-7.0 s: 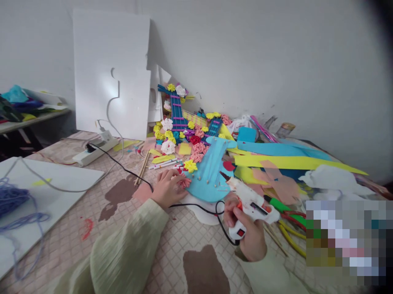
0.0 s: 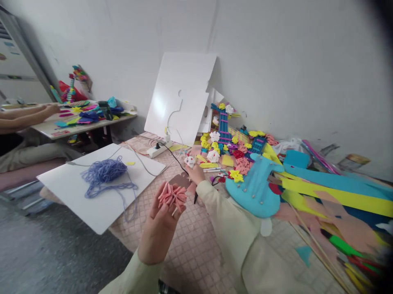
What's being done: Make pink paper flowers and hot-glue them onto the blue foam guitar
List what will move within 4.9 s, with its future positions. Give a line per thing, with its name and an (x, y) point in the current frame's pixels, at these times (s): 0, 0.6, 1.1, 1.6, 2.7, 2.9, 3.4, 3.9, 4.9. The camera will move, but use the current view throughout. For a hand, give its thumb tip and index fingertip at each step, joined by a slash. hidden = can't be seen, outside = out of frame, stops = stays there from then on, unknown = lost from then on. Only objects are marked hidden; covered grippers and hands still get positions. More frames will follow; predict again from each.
pink paper flower: (173, 197) (232, 199) (286, 222) (306, 226) (279, 184) (275, 184) (274, 185) (275, 186) (270, 189)
left hand: (166, 201)/(166, 185) (225, 205)/(218, 188) (282, 229)/(275, 215) (305, 235)/(295, 224) (276, 227)/(284, 217) (271, 226)/(278, 216) (270, 227)/(277, 218) stops
right hand: (187, 166)/(188, 165) (234, 222)/(235, 201) (291, 232)/(289, 219) (308, 234)/(306, 227) (276, 186)/(279, 185) (273, 186)/(277, 189) (282, 182)/(282, 180) (286, 180)/(285, 178) (274, 182)/(273, 181)

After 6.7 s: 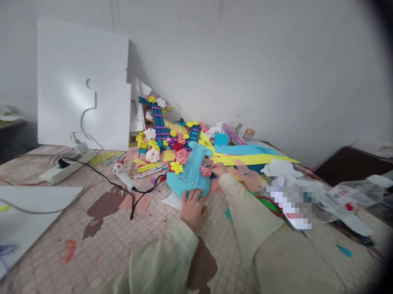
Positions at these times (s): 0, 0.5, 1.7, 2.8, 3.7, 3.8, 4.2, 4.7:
pink paper flower: (206, 171) (207, 169) (201, 174) (213, 160) stops
light blue foam guitar: (192, 173) (192, 173) (179, 146) (199, 167) (203, 166) stops
left hand: (205, 207)/(209, 201) (203, 204)/(207, 198) (170, 180)/(165, 173) (179, 179)/(181, 181) (168, 209)/(184, 213) (180, 225)/(184, 238) (133, 236)/(135, 242) (151, 231)/(187, 224)
right hand: (207, 162)/(207, 161) (213, 162)/(211, 162) (214, 186)/(213, 185) (218, 176)/(215, 175) (201, 198)/(197, 187) (187, 232)/(177, 204) (212, 255)/(222, 275) (220, 251)/(218, 230)

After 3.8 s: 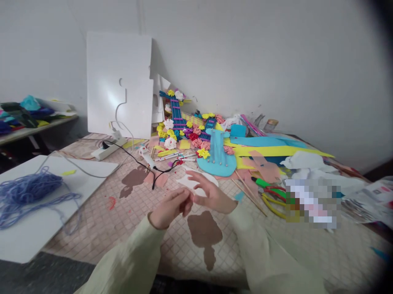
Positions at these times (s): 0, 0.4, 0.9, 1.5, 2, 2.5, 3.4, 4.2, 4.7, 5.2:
white hot glue gun: (147, 158) (147, 158) (147, 158) (147, 158) (150, 158) (153, 158) (178, 157) (172, 160) (167, 156) (183, 157)
long translucent glue stick: hidden hidden hidden hidden hidden hidden hidden hidden (182, 136) (220, 149)
left hand: (190, 190)/(193, 201) (155, 192)/(156, 198) (167, 189)/(195, 188) (157, 225)/(156, 226) unknown
right hand: (195, 197)/(189, 177) (216, 218)/(224, 236) (222, 214)/(223, 201) (289, 241)/(280, 238) unknown

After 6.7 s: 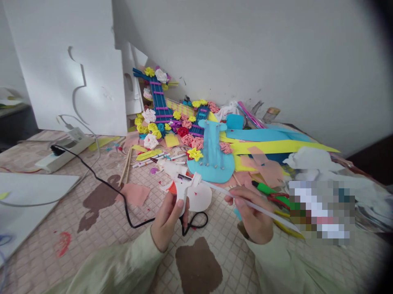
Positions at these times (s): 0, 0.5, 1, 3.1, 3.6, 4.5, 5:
white hot glue gun: (182, 180) (180, 191) (190, 187) hidden hidden (100, 160) (100, 160)
long translucent glue stick: (247, 203) (248, 197) (269, 234) hidden hidden (70, 173) (70, 173)
left hand: (183, 201)/(187, 198) (185, 215)/(187, 217) (189, 207)/(196, 213) unknown
right hand: (236, 200)/(232, 194) (241, 195)/(233, 192) (232, 213)/(232, 206) (211, 200)/(207, 196) (212, 199)/(207, 200) outside/(198, 281) (253, 254)/(241, 257)

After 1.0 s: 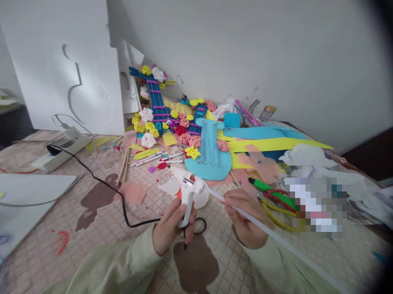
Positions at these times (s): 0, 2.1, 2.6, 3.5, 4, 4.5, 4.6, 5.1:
white hot glue gun: (187, 185) hidden hidden (96, 160) stops
long translucent glue stick: (261, 226) hidden hidden (66, 172) stops
right hand: (227, 209)/(227, 201) (208, 197)/(203, 193) (208, 196)/(204, 196) outside/(194, 273) (247, 246)/(236, 250) (263, 242)/(258, 235) (265, 234)/(262, 235) (250, 231)/(237, 223)

